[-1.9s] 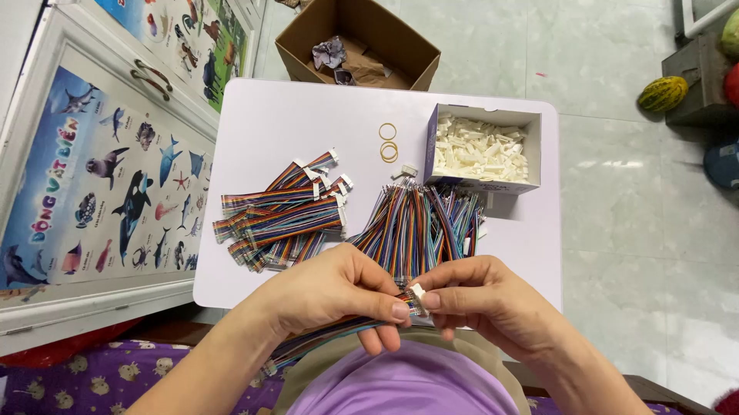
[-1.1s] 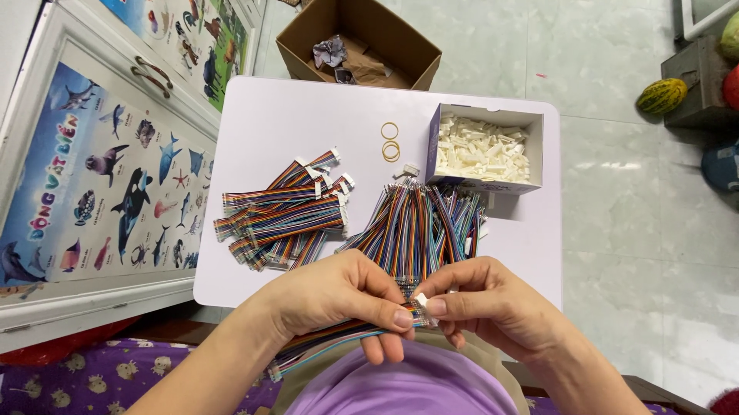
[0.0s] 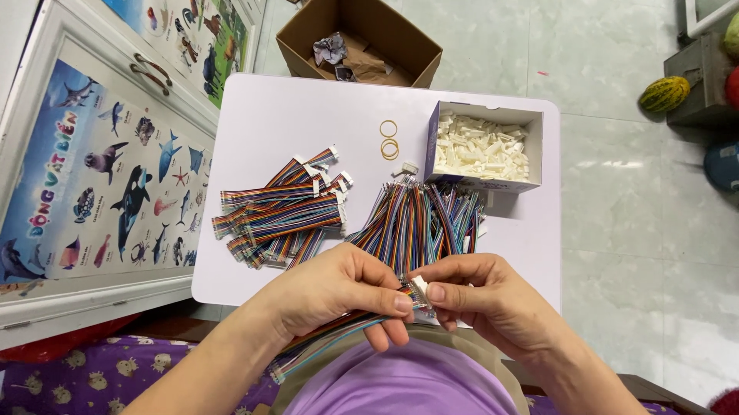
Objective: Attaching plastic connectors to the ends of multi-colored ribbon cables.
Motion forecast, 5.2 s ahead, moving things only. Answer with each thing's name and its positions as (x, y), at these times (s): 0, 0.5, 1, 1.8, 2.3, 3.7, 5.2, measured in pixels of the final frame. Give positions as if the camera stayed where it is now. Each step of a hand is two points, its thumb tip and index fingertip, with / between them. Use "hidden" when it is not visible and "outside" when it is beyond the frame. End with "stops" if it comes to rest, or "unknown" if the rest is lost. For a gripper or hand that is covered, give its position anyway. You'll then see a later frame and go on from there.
rainbow ribbon cable: (341, 330) (342, 332) (339, 336) (350, 327) (360, 304) (290, 230) (290, 213)
white plastic connector: (420, 288) (426, 296) (420, 295) (412, 296) (420, 278) (348, 206) (331, 187)
left hand: (407, 302)/(404, 316) (410, 312)/(406, 323) (406, 311)/(406, 323) (397, 303)/(395, 322) (411, 292)/(403, 314) (339, 223)/(338, 214) (375, 202)/(394, 202)
right hand: (436, 290)/(419, 279) (436, 295)/(423, 289) (426, 298)/(417, 291) (416, 302)/(416, 299) (425, 280)/(422, 278) (479, 232)/(469, 238) (415, 327)/(418, 349)

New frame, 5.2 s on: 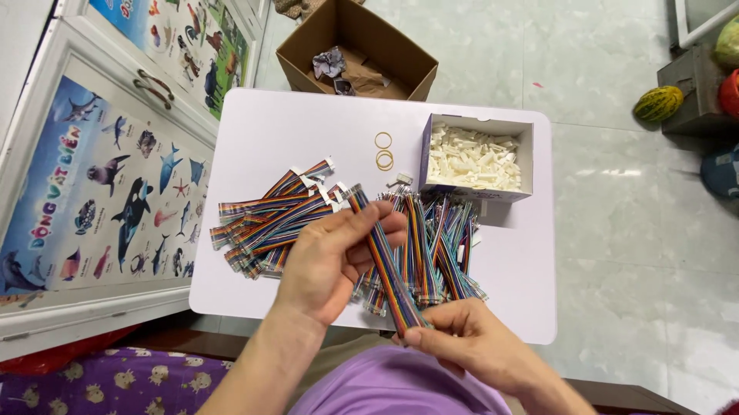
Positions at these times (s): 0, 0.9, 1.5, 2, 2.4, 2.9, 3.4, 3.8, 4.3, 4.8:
rainbow ribbon cable: (385, 263) (397, 318) (392, 321) (388, 310) (362, 317) (364, 339) (344, 342) (345, 337) (339, 336) (339, 332)
white plastic connector: hidden hidden hidden hidden (432, 264) (426, 285) (421, 305) (421, 299) (417, 294) (416, 301)
left hand: (367, 211)/(387, 212) (421, 289)/(433, 296) (418, 288)/(426, 298) (415, 274)/(425, 282) (398, 285)/(410, 291) (408, 318)/(416, 326) (400, 325)/(399, 336) (401, 320)/(398, 331) (402, 315)/(399, 326) (400, 316)/(400, 324)
right hand: (410, 335)/(414, 357) (444, 246)/(435, 273) (436, 240)/(406, 275) (422, 244)/(404, 256) (433, 276)/(414, 242) (431, 298)/(406, 296) (436, 310)/(415, 296) (435, 300)/(411, 290) (427, 298)/(410, 290) (426, 304)/(410, 294)

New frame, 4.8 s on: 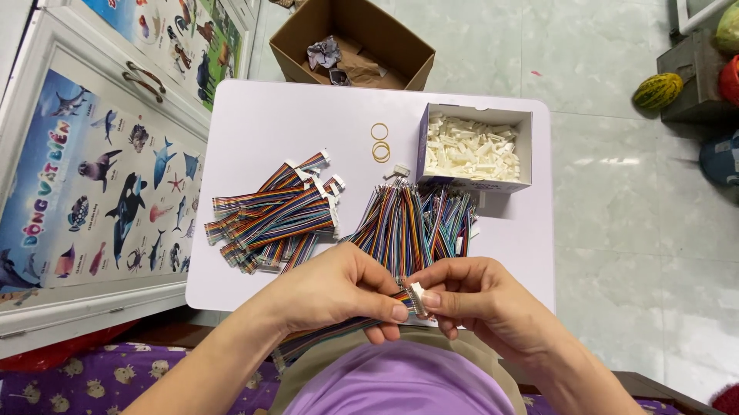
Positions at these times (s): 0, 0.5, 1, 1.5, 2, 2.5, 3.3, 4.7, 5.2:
rainbow ribbon cable: (341, 326) (343, 329) (347, 320) (350, 304) (345, 299) (339, 301) (353, 299) hidden hidden
white plastic connector: (418, 295) (417, 291) (412, 287) (412, 277) (406, 275) (406, 284) (409, 280) hidden hidden
bunch of ribbon cables with white connectors: (275, 217) (275, 217) (275, 217) (275, 217) (275, 217) (275, 217) (275, 217) (283, 225) (293, 202)
left hand: (402, 311)/(402, 318) (406, 308)/(402, 317) (393, 302)/(398, 318) (401, 292)/(391, 311) (396, 287)/(381, 301) (392, 287)/(380, 301) (385, 293)/(383, 281) (314, 231)/(297, 186) (309, 224)/(288, 163)
right hand: (428, 299)/(413, 289) (422, 295)/(412, 288) (417, 289)/(410, 284) (417, 284)/(411, 278) (411, 280)/(406, 273) (411, 288)/(405, 282) (423, 268)/(403, 273) (450, 257)/(440, 248) (494, 256)/(480, 253)

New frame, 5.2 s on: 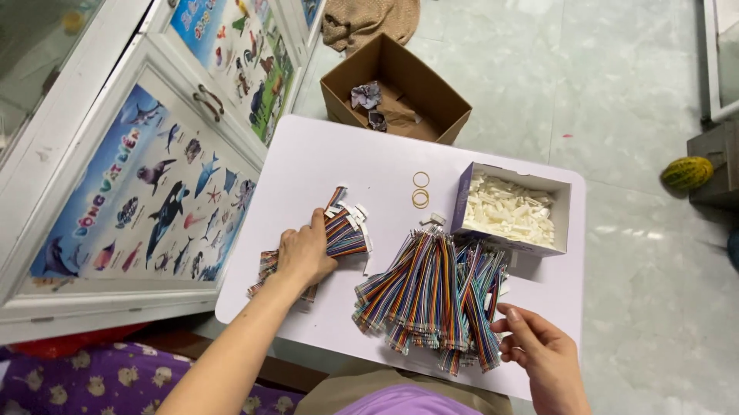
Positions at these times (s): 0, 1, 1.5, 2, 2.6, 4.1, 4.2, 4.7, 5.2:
bunch of ribbon cables with white connectors: (318, 244) (249, 361) (249, 361) hidden hidden hidden hidden hidden hidden
handful of white connectors: hidden hidden hidden hidden (517, 196) (474, 309) (472, 316) (481, 313) (493, 311)
rainbow ribbon cable: hidden hidden hidden hidden hidden (425, 252) (417, 253) (416, 289) (428, 346)
right hand: (514, 314)/(499, 309) (623, 329)/(615, 326) (665, 302)/(652, 303) (502, 200)/(514, 183) (504, 187)/(508, 189) (449, 300)/(448, 321) (445, 306)/(439, 321) (445, 350)/(441, 364) (468, 266)/(461, 293)

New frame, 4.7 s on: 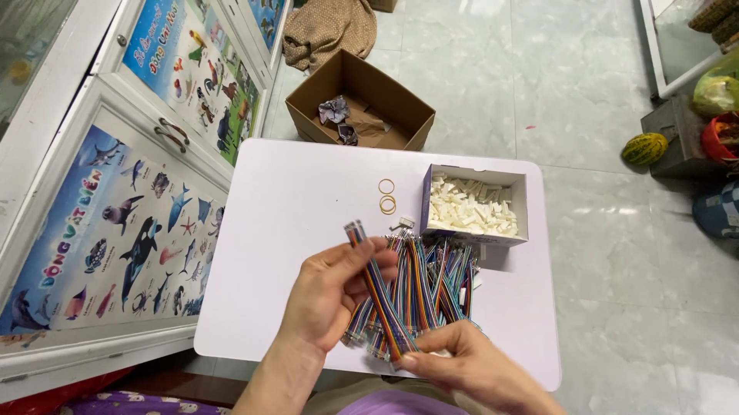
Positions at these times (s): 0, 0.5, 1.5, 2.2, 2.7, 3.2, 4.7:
handful of white connectors: (443, 314) (450, 311) (438, 322) (436, 330) (435, 327) (435, 340) (462, 331)
rainbow ribbon cable: (379, 294) (388, 351) (377, 363) (363, 368) (357, 343) (358, 360) (345, 359)
white plastic connector: hidden hidden hidden hidden hidden (422, 307) (411, 326)
left hand: (357, 243)/(377, 245) (413, 311)/(422, 321) (405, 318)/(411, 330) (403, 307)/(414, 327) (384, 302)/(397, 312) (394, 335)/(405, 346) (397, 339)/(394, 355)
right hand: (410, 352)/(408, 366) (425, 269)/(421, 296) (409, 280)/(397, 301) (416, 282)/(402, 298) (429, 274)/(395, 279) (409, 320)/(401, 311) (426, 322)/(411, 320)

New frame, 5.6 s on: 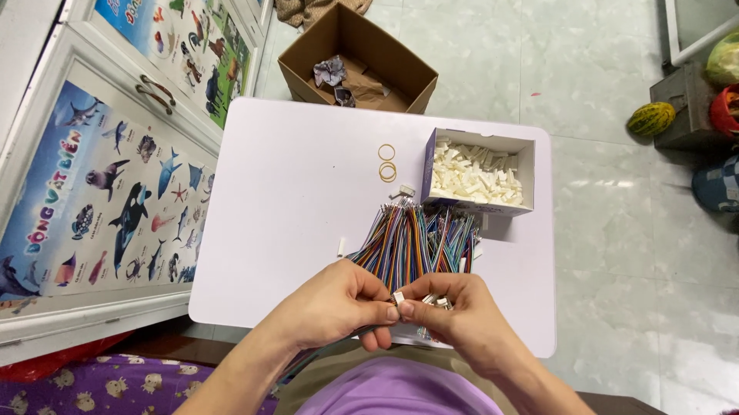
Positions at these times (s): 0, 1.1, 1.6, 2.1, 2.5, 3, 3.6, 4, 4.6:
handful of white connectors: (436, 305) (454, 266) hidden hidden hidden hidden (480, 307) (478, 308) hidden
rainbow ribbon cable: (337, 341) (325, 271) (305, 253) stops
white plastic connector: (400, 301) (372, 246) (347, 230) stops
rainbow ribbon cable: hidden hidden hidden (425, 257) (402, 259) (389, 275) (393, 327) (392, 330) (389, 332)
left hand: (397, 311)/(393, 326) (360, 255)/(368, 263) (431, 315)/(429, 282) (431, 305)/(429, 290) (418, 296)/(421, 310) (392, 249)/(405, 265) (426, 289)/(434, 299) (422, 290)/(437, 299) (416, 290)/(431, 296)
right hand: (406, 304)/(404, 304) (425, 268)/(420, 267) (472, 249)/(458, 269) (449, 276)/(454, 301) (424, 309)/(426, 328) (413, 335)/(411, 348) (437, 258)/(423, 273) (439, 262)/(424, 275) (438, 266)/(417, 276)

